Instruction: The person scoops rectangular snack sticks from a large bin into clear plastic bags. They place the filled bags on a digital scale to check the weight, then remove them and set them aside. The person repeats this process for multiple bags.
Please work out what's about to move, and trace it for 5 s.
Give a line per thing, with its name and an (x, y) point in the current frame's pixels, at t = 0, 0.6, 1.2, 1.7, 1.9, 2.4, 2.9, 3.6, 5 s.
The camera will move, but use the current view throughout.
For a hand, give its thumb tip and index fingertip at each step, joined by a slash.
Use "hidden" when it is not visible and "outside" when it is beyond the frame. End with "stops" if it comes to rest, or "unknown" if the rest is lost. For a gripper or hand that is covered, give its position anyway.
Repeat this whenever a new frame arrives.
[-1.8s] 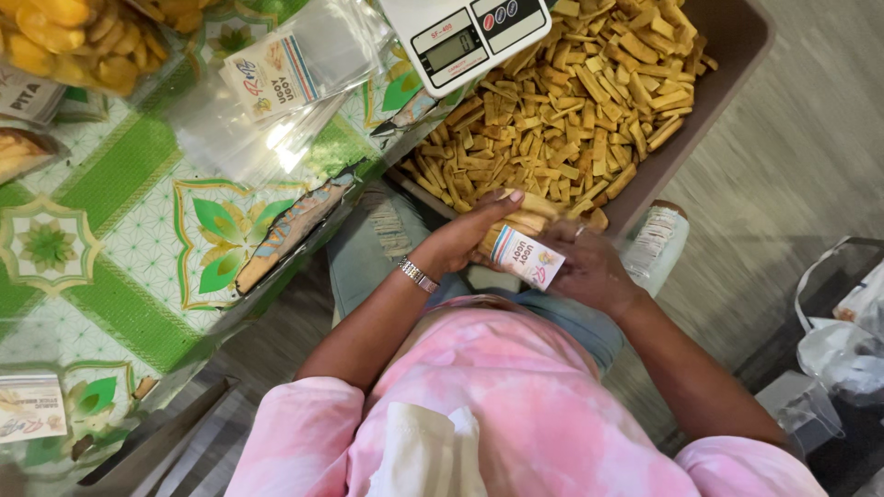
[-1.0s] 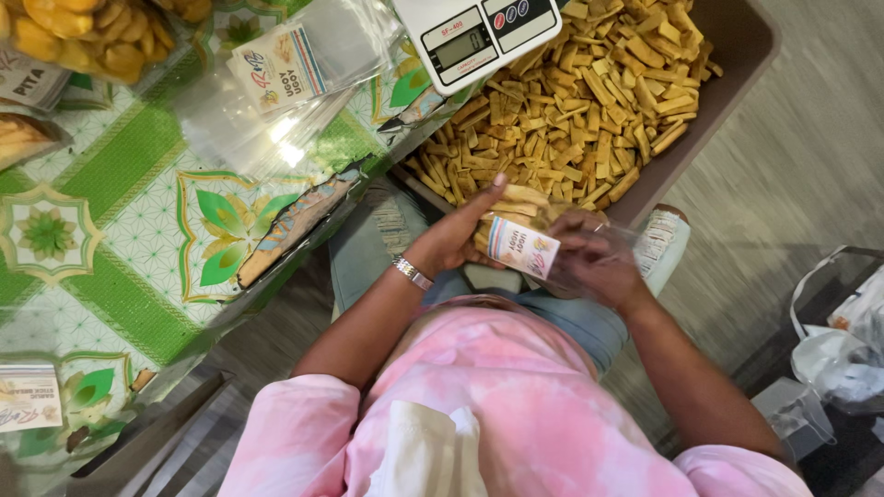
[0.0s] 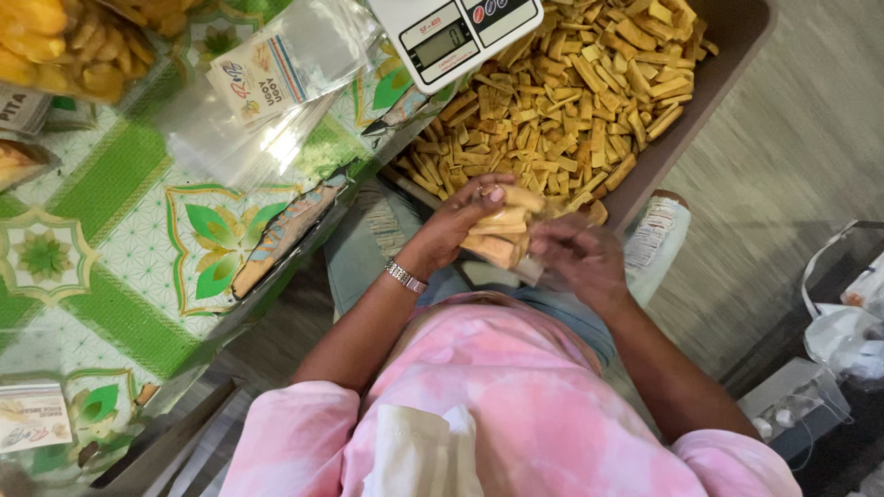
clear labeled bag of snack sticks: (522, 235) (529, 226) (465, 225) (455, 224) (456, 224) (457, 220) (477, 195) (485, 241) (532, 205)
handful of yellow snack sticks: hidden hidden hidden hidden hidden (606, 125) (604, 177) (523, 239) hidden
left hand: (499, 194)/(515, 182) (494, 212)/(510, 168) (400, 186)/(419, 167) (394, 194)/(409, 174) (395, 193)/(410, 173) (397, 192)/(410, 172) (411, 164)/(429, 147) (427, 207)/(442, 187) (479, 185)/(493, 136)
right hand: (533, 250)/(532, 234) (537, 255)/(542, 232) (609, 122)/(602, 118) (554, 127)/(613, 84) (557, 134)/(606, 93) (590, 138)/(605, 119) (615, 183)/(599, 154) (531, 259)/(531, 219) (574, 217)/(554, 196)

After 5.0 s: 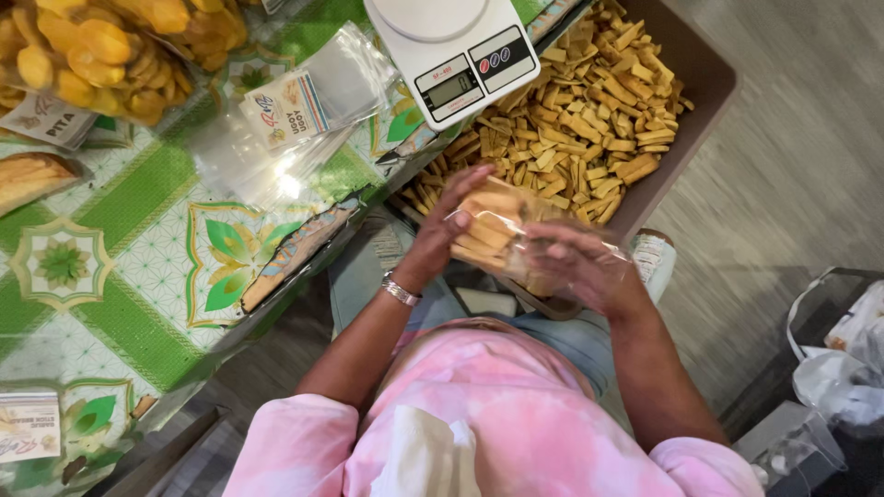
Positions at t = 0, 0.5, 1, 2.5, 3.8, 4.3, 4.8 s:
clear labeled bag of snack sticks: (519, 237) (517, 233) (526, 241) (537, 249) (532, 256) (540, 250) (527, 234)
left hand: (472, 217)/(486, 174) (458, 194)/(480, 182) (460, 199)/(488, 183) (494, 220)/(502, 187) (472, 202)/(504, 194) (516, 228)/(521, 193) (485, 202)/(498, 196)
right hand: (557, 250)/(539, 230) (563, 265)/(565, 230) (569, 259)/(566, 235) (535, 262)/(539, 252) (578, 265)/(563, 246) (562, 248)/(564, 242) (566, 276)/(569, 242)

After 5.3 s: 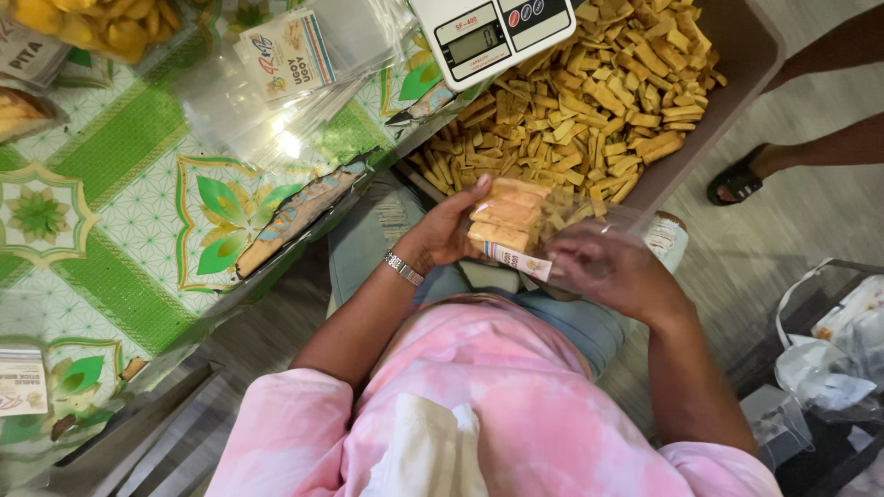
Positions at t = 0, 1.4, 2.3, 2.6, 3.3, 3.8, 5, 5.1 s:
left hand: (483, 176)/(522, 197) (480, 203)/(507, 182) (494, 192)/(516, 197) (484, 186)/(512, 183) (498, 196)/(504, 167) (504, 192)/(515, 165) (501, 198)/(504, 182) (500, 197)/(506, 183)
right hand: (563, 264)/(557, 243) (582, 260)/(576, 228) (565, 248)/(549, 231) (569, 256)/(555, 243) (540, 261)/(546, 241) (550, 254)/(554, 241) (536, 256)/(540, 243) (539, 258)/(546, 245)

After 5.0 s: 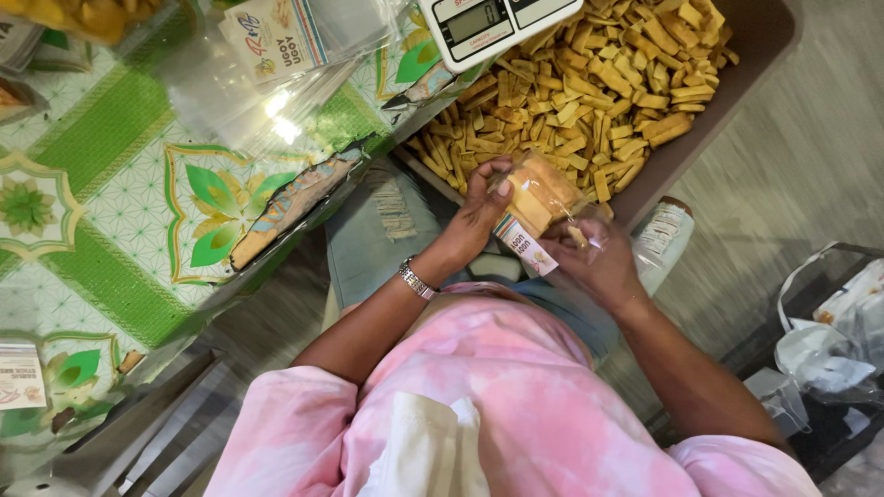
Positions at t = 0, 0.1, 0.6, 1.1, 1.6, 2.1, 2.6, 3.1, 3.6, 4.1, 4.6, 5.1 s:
clear labeled bag of snack sticks: (547, 213) (546, 211) (537, 209) (540, 215) (537, 214) (531, 213) (534, 214) (543, 229) (539, 230) (556, 232) (547, 225) (543, 228)
left hand: (506, 185)/(510, 167) (505, 183)/(511, 168) (484, 164)/(489, 158) (492, 171)/(507, 162) (489, 172)/(506, 161) (484, 172)/(498, 161) (485, 172)/(500, 158) (512, 192)/(524, 158) (514, 232)/(526, 160) (512, 187)/(529, 175) (501, 188)/(520, 175) (515, 181)/(532, 168)
right hand: (541, 246)/(545, 231) (543, 247)/(551, 233) (561, 259)/(567, 240) (553, 258)/(561, 225) (559, 255)/(536, 230) (580, 247)/(567, 210) (573, 239)/(571, 229) (573, 252)/(564, 234) (565, 245)/(556, 232) (574, 275)/(574, 252) (596, 260)/(585, 224) (551, 247)/(555, 218)

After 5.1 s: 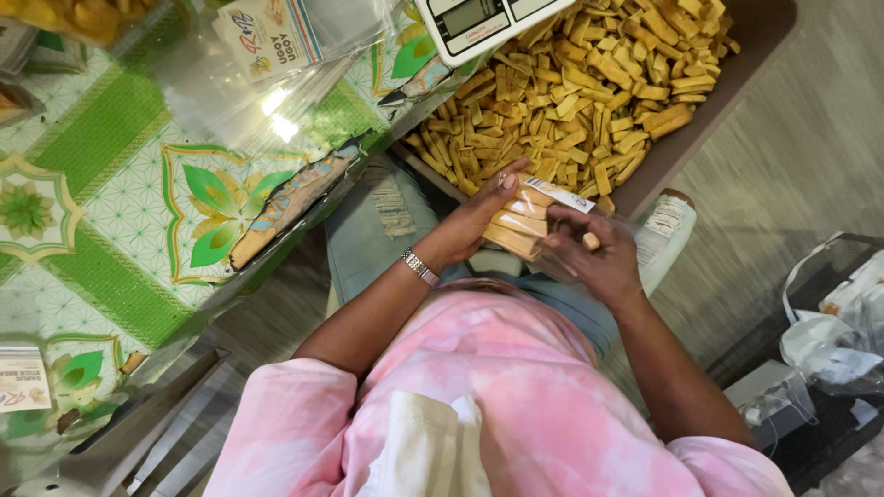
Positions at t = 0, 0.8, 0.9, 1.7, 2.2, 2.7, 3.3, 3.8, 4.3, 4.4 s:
left hand: (512, 178)/(530, 164) (515, 180)/(534, 168) (514, 179)/(537, 171) (511, 172)/(531, 172) (513, 173)/(526, 164) (496, 170)/(520, 160) (509, 187)/(515, 167) (502, 184)/(522, 179) (511, 184)/(534, 207) (515, 187)/(539, 208)
right hand: (549, 242)/(552, 214) (553, 236)/(555, 226) (568, 235)/(566, 226) (535, 264)/(540, 232) (550, 243)/(555, 247) (575, 264)/(564, 221) (547, 249)/(546, 225) (538, 260)/(536, 240) (546, 261)/(535, 240) (543, 263)/(540, 246)

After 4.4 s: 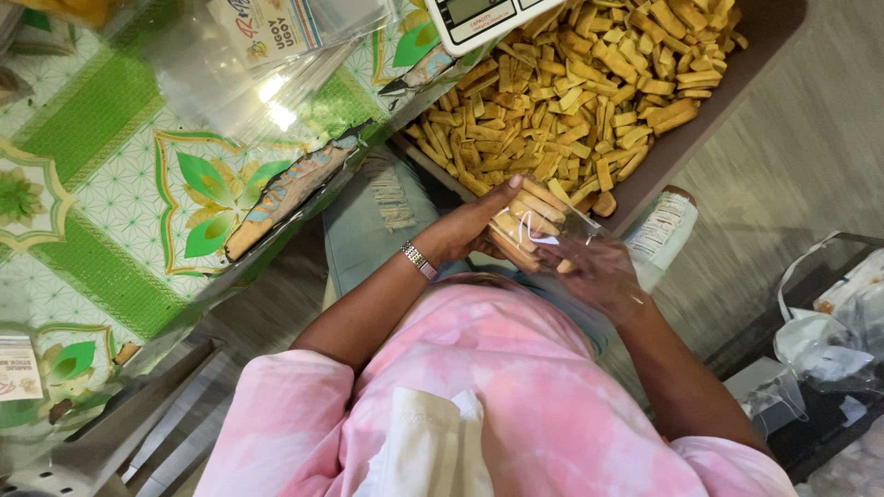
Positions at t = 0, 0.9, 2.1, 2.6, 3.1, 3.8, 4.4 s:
clear labeled bag of snack sticks: (543, 229) (558, 240) (551, 227) (555, 222) (542, 216) (545, 213) (555, 216)
left hand: (515, 181)/(539, 202) (522, 193)/(538, 185) (524, 184)/(536, 188) (521, 180)/(533, 169) (510, 177)/(520, 169) (502, 172)/(518, 155) (511, 175)/(531, 145)
right hand: (543, 258)/(540, 240) (578, 265)/(574, 254) (552, 248)/(554, 238) (575, 254)/(577, 249) (560, 253)/(554, 224) (578, 249)/(564, 228) (557, 252)/(557, 243)

